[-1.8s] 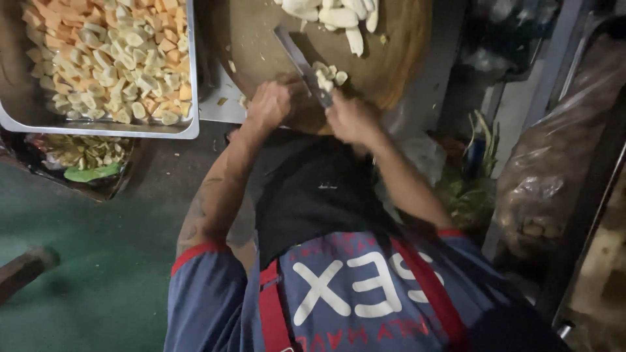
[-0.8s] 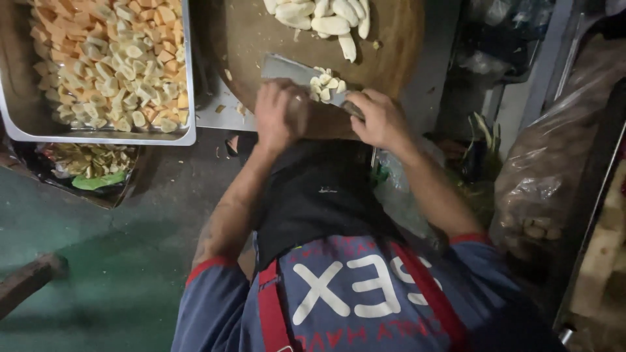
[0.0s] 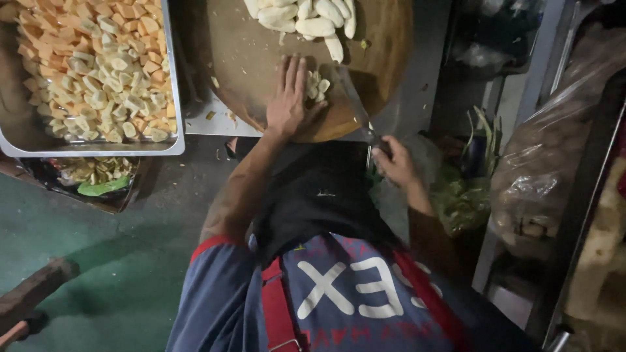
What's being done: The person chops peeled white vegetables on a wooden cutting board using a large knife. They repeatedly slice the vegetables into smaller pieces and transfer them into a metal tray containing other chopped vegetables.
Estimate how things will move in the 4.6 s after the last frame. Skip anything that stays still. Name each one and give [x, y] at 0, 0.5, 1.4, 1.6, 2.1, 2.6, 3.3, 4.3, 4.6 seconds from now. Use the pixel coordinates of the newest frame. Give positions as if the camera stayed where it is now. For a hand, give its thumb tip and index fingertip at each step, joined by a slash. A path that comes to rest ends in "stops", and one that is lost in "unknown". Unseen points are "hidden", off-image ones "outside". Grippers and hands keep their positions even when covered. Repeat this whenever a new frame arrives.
large cleaver knife: [358, 108] [326, 116] [235, 117] [299, 115] [359, 123] [376, 121] [401, 117] [318, 112] [304, 107]
peeled white banana: [335, 48] [335, 48] [335, 48] [335, 48] [335, 48] [335, 48] [329, 41] [285, 101] [284, 104]
left hand: [329, 100]/[301, 58] [329, 93]/[318, 73] [74, 41]/[49, 32] outside/[25, 41] outside [121, 17]/[112, 25] [340, 71]/[346, 58] [278, 104]/[278, 93] [274, 106]/[281, 106]
right hand: [375, 149]/[377, 142] [336, 146]/[336, 150] [279, 161]/[291, 161] [325, 156]/[328, 156] [368, 166]/[373, 173] [381, 163]/[381, 166] [394, 163]/[395, 167] [345, 151]/[349, 138] [338, 142]/[346, 133]

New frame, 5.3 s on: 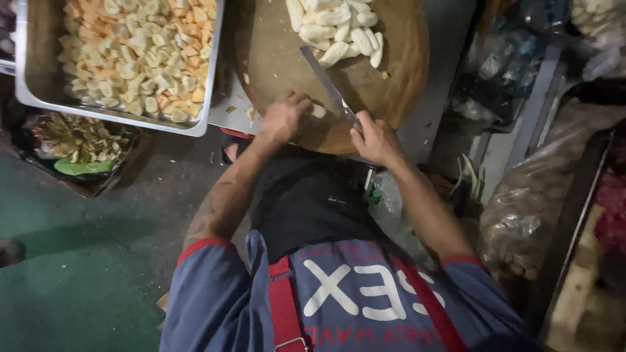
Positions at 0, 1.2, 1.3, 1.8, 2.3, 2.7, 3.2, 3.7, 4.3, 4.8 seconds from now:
large cleaver knife: [331, 89] [314, 92] [317, 92] [307, 92] [352, 87] [364, 92] [318, 117] [324, 99] [321, 78] [317, 82]
peeled white banana: [334, 54] [334, 54] [334, 54] [334, 54] [328, 47] [312, 56] [300, 88] [319, 93] [327, 91] [326, 104]
left hand: [312, 115]/[311, 109] [312, 118]/[316, 116] [311, 118]/[316, 116] [317, 117]/[312, 121] [322, 70]/[324, 57] [325, 61]/[331, 46] [311, 98]/[298, 82] [313, 109]/[313, 105] [311, 107]/[312, 103] [311, 116]/[311, 107]
right hand: [351, 131]/[358, 123] [330, 134]/[337, 125] [332, 131]/[338, 123] [321, 136]/[327, 129] [357, 127]/[363, 106] [362, 130]/[365, 117] [331, 142]/[330, 133] [345, 138]/[348, 123] [339, 125]/[345, 113] [332, 126]/[340, 118]

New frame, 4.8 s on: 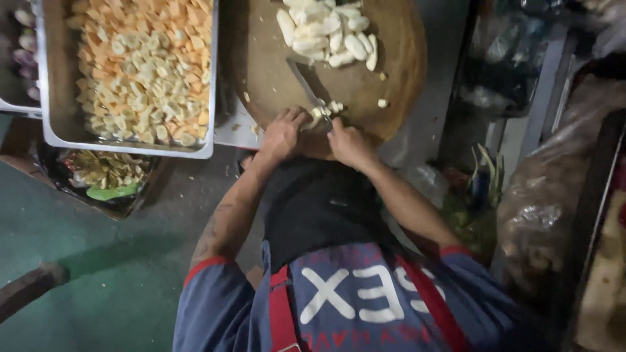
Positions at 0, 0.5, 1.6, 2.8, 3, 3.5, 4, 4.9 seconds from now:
large cleaver knife: [310, 93] [311, 98] [300, 97] [369, 122] [378, 119] [369, 116] [396, 130] [319, 141]
bunch of banana slices: [330, 110] [330, 110] [330, 110] [316, 98] [330, 104] [315, 105] [330, 108] [316, 106]
left hand: [309, 127]/[308, 118] [307, 126]/[310, 118] [307, 125]/[309, 121] [347, 141]/[339, 101] [338, 129]/[332, 98] [372, 139]/[371, 116] [331, 139]/[313, 83] [323, 104]/[322, 95]
right hand: [330, 134]/[337, 125] [329, 136]/[337, 125] [314, 139]/[322, 133] [402, 153]/[392, 139] [410, 158]/[405, 142] [392, 149]/[383, 133] [404, 175]/[406, 158] [319, 166]/[320, 156]

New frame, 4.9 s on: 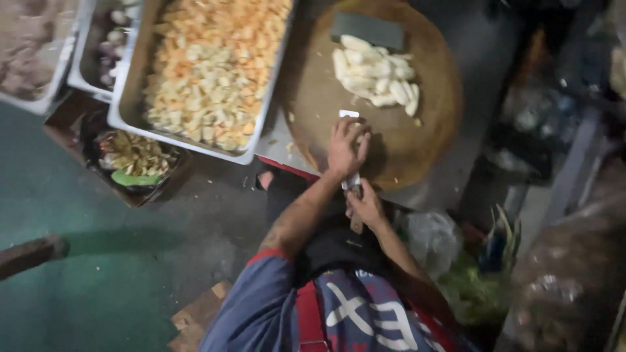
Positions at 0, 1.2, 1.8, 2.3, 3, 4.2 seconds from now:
large cleaver knife: [352, 171] [386, 162] [395, 161] [397, 165] [399, 160] [368, 162]
peeled white banana: [361, 86] [361, 86] [361, 86] [359, 79] [360, 91] [352, 152]
left hand: [368, 138]/[369, 130] [304, 116]/[302, 105] [240, 73]/[233, 68] [367, 90]/[368, 73] [357, 103]/[367, 82] [350, 153]/[354, 141]
right hand: [348, 195]/[350, 185] [385, 203]/[391, 192] [392, 205]/[394, 198] [389, 198]/[393, 193] [395, 194]/[401, 186] [380, 197]/[386, 192]

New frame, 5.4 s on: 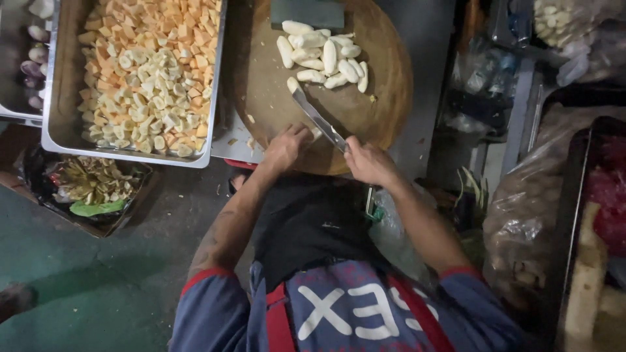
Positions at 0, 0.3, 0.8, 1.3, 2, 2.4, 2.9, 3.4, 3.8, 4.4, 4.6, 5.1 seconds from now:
large cleaver knife: [323, 123] [312, 119] [309, 124] [301, 123] [296, 117] [315, 128] [379, 147] [338, 165] [335, 147] [326, 133] [326, 131] [314, 133]
peeled white banana: [314, 134] [313, 135] [307, 137] [305, 137] [309, 133] [334, 128] [324, 124] [323, 123] hidden hidden hidden hidden
peeled white banana: [294, 87] [294, 87] [294, 87] [294, 87] [294, 87] [294, 87] [294, 87] [297, 81] [295, 120] [300, 125] stops
left hand: [304, 141]/[309, 134] [301, 138]/[309, 129] [302, 139]/[306, 131] [301, 140]/[302, 139] [302, 147]/[304, 142] [330, 163]/[329, 145] [319, 137]/[321, 119] [303, 94]/[312, 89] [292, 121]/[290, 114] [297, 126]/[296, 125] [298, 129]/[297, 123] [291, 123]/[291, 124]
right hand: [346, 155]/[349, 146] [333, 156]/[336, 144] [328, 158]/[333, 149] [317, 160]/[324, 151] [311, 157]/[319, 150] [353, 156]/[344, 139] [405, 185]/[406, 164] [365, 199]/[367, 188] [347, 173]/[352, 164] [345, 168]/[352, 159] [345, 167]/[352, 159] [337, 166]/[342, 159]

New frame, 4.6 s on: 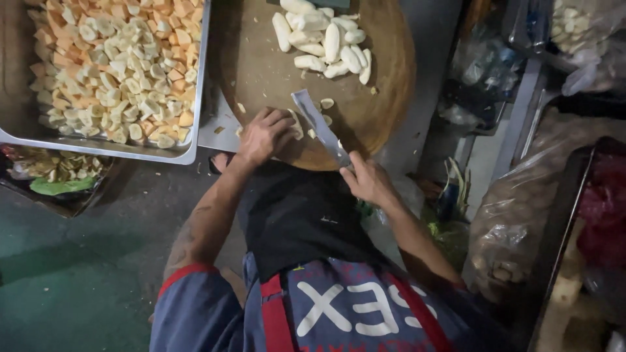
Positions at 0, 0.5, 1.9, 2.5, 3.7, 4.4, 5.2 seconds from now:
large cleaver knife: [324, 132] [311, 132] [299, 113] [301, 118] [351, 141] [332, 148] [271, 138]
bunch of banana slices: [325, 113] [325, 113] [325, 113] [325, 113] [323, 114] [329, 128] [222, 82]
left hand: [294, 130]/[294, 124] [287, 124]/[288, 124] [300, 147]/[300, 131] [301, 141]/[302, 136] [351, 170]/[346, 127] [343, 133]/[339, 109] [213, 66]/[225, 66]
right hand: [343, 172]/[350, 163] [334, 170]/[339, 162] [318, 158]/[325, 143] [318, 158]/[326, 150] [382, 170]/[371, 161] [329, 178]/[338, 165] [285, 170]/[293, 166]

